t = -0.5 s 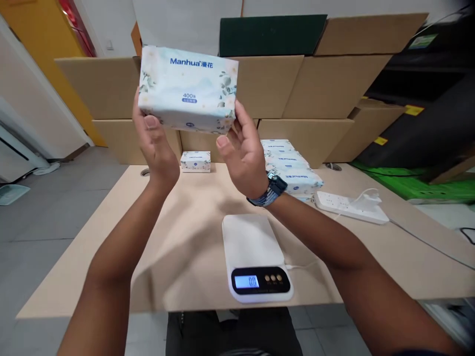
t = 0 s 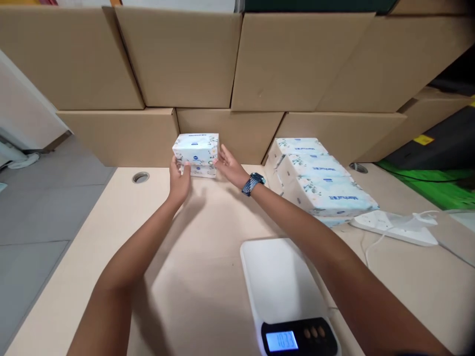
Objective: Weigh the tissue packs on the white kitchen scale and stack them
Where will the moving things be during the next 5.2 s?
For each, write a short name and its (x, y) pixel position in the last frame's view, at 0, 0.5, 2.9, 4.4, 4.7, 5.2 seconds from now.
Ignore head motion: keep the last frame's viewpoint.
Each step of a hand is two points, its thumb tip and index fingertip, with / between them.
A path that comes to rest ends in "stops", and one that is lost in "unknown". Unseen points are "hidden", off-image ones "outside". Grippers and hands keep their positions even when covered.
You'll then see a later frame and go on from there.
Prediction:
floral Manhua tissue pack: (197, 149) (201, 147) (216, 154) stops
floral Manhua tissue pack: (335, 197) (335, 197) (304, 268) (317, 280) stops
left hand: (190, 156)/(179, 149) (189, 161)/(181, 153) (245, 264)/(242, 225) (241, 256)/(251, 228) (236, 253)/(248, 228) (232, 253)/(243, 226)
right hand: (209, 157)/(220, 137) (208, 177)/(227, 146) (360, 232)/(313, 223) (376, 236)/(330, 229) (367, 237)/(327, 232) (356, 235)/(316, 231)

